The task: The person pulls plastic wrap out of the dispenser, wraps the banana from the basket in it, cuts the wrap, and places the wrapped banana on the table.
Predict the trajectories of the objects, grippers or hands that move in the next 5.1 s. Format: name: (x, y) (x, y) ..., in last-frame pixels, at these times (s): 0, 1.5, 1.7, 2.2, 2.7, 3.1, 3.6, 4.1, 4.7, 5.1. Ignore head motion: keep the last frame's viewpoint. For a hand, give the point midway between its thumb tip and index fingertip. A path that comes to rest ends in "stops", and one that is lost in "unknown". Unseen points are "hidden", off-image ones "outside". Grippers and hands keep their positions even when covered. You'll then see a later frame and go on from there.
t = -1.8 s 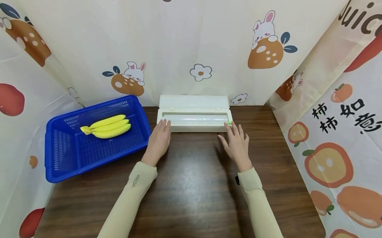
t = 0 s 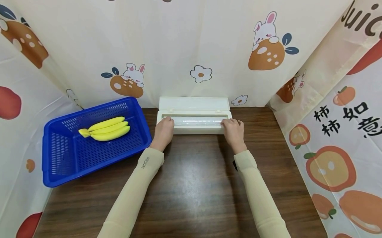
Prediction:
clear plastic wrap: (196, 122) (197, 121) (196, 121) (196, 121) (197, 121) (198, 121) (198, 121) (198, 120) (199, 117) (199, 115)
left hand: (170, 127) (167, 119) (166, 119) (166, 119) (164, 117) (162, 116) (161, 115) (160, 111) (160, 105) (161, 102)
right hand: (223, 124) (227, 117) (228, 118) (230, 118) (230, 119) (232, 120) (234, 120) (237, 117) (240, 111) (242, 107)

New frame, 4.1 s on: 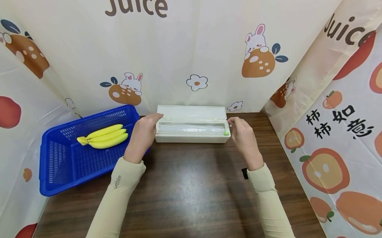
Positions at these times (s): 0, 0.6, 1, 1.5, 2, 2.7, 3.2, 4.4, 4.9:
clear plastic wrap: (195, 124) (195, 121) (195, 119) (195, 117) (196, 115) (197, 114) (196, 125) (192, 167) (191, 171)
left hand: (157, 116) (157, 111) (158, 108) (156, 105) (153, 101) (150, 96) (148, 115) (162, 205) (162, 206)
right hand: (232, 122) (234, 115) (236, 111) (238, 108) (241, 103) (247, 98) (251, 118) (220, 196) (218, 206)

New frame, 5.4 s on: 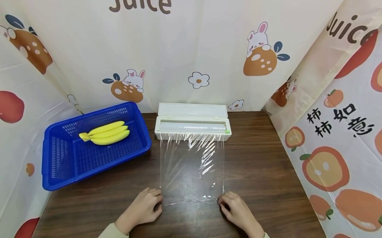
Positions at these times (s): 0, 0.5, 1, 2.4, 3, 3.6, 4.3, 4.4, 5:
left hand: (160, 207) (163, 201) (156, 174) (123, 137) (112, 126) (107, 123) (101, 120) (100, 120) (99, 127)
right hand: (220, 207) (217, 203) (224, 174) (227, 133) stops

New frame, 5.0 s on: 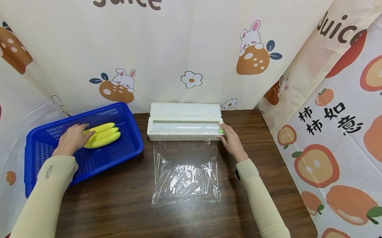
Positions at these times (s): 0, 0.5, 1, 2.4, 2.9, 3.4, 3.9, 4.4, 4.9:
bunch of yellow bananas: (99, 136) (100, 134) (101, 135) (104, 132) (101, 130) (99, 128) (101, 125) (107, 123) (113, 122)
left hand: (87, 130) (89, 134) (90, 135) (93, 138) (91, 135) (89, 133) (91, 129) (99, 126) (106, 125)

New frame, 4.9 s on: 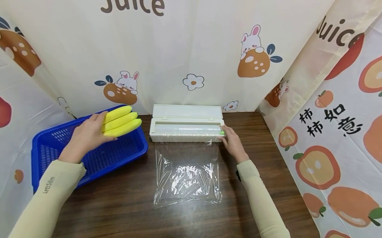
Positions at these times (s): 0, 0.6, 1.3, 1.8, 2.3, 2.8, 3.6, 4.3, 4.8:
bunch of yellow bananas: (118, 122) (126, 125) (140, 130) (151, 134) (163, 141) (169, 147) (179, 159) (188, 166) (191, 169)
left hand: (110, 125) (119, 126) (133, 132) (145, 136) (155, 141) (161, 147) (172, 159) (180, 167) (183, 170)

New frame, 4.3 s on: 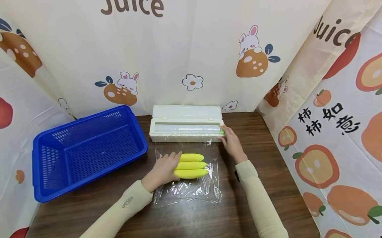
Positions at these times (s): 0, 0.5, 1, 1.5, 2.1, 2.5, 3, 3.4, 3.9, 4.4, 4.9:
clear plastic wrap: (187, 173) (187, 173) (187, 173) (187, 173) (187, 173) (187, 173) (187, 173) (187, 173) (189, 171) (189, 166) (189, 163)
left hand: (180, 167) (182, 170) (182, 173) (187, 172) (179, 168) (167, 175) (158, 193) (157, 209) (157, 205) (160, 193) (168, 180)

